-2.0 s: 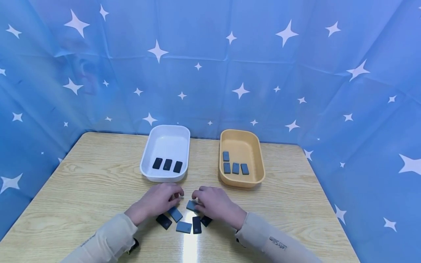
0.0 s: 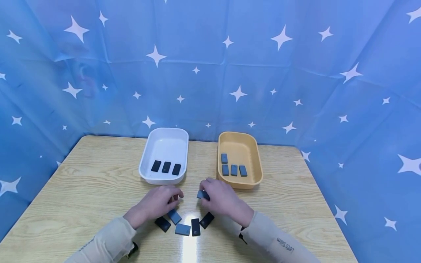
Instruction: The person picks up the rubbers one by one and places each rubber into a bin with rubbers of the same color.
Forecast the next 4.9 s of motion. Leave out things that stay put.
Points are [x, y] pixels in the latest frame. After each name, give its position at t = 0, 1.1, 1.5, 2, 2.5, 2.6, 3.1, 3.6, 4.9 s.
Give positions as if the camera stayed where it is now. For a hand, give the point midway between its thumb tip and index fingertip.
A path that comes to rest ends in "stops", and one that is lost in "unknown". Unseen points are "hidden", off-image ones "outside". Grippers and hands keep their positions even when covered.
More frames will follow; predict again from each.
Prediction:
blue rubber: [203, 195] [225, 169] [233, 160] [236, 152] [234, 153] [234, 154] [232, 158] hidden hidden
right hand: [207, 196] [230, 170] [237, 161] [242, 155] [240, 155] [240, 156] [238, 158] [238, 159] [227, 167]

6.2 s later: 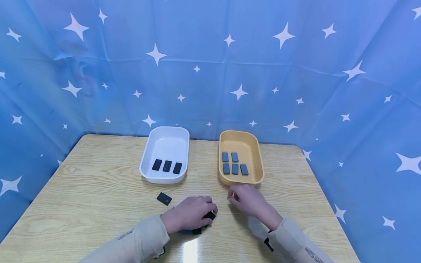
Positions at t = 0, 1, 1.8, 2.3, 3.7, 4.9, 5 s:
black rubber: [209, 217] [212, 217] [206, 208] [198, 197] [162, 151] stops
left hand: [219, 218] [220, 220] [217, 210] [208, 197] [171, 151] stops

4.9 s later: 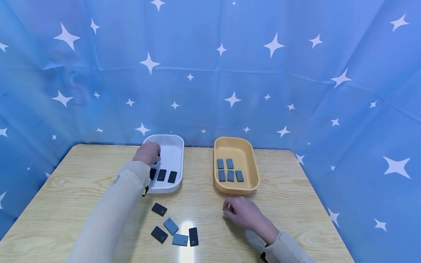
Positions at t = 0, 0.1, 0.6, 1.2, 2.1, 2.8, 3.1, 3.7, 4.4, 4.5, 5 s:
left hand: [164, 158] [164, 158] [162, 160] [167, 153] [168, 179] [161, 199] [158, 205] stops
right hand: [229, 211] [230, 211] [231, 212] [230, 212] [218, 215] [206, 217] [195, 219] [174, 225] [172, 227] [172, 227] [174, 223]

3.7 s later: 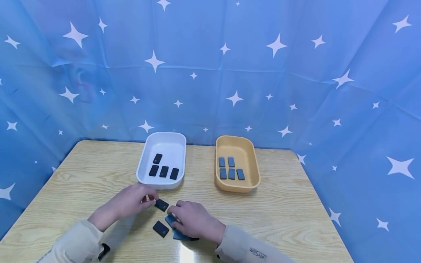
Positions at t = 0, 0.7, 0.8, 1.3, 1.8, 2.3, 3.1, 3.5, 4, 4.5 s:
blue rubber: [171, 220] [168, 220] [168, 220] [171, 216] [196, 200] [216, 185] [241, 161] stops
left hand: [161, 202] [160, 202] [160, 201] [159, 201] [161, 203] [165, 205] [166, 205] [167, 207] stops
right hand: [175, 220] [173, 222] [173, 222] [176, 218] [197, 200] [216, 184] [242, 162] stops

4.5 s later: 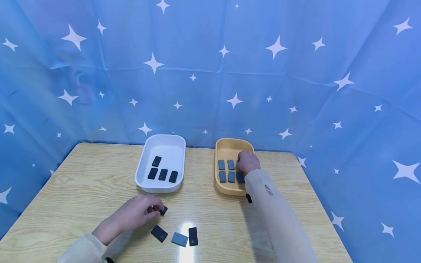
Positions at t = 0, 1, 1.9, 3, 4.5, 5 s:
black rubber: [162, 210] [162, 210] [162, 210] [159, 205] [165, 204] [165, 191]
left hand: [166, 212] [164, 211] [162, 211] [165, 206] [175, 205] [176, 192]
right hand: [243, 165] [243, 165] [238, 169] [218, 204] [218, 210] [218, 210]

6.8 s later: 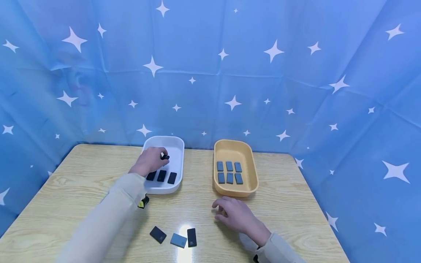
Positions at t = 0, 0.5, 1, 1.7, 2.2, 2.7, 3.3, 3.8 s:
left hand: [172, 159] [172, 161] [172, 165] [171, 160] [172, 158] [171, 165] [180, 184] [194, 212]
right hand: [219, 214] [222, 215] [223, 215] [222, 215] [221, 214] [221, 212] [231, 212] [236, 213]

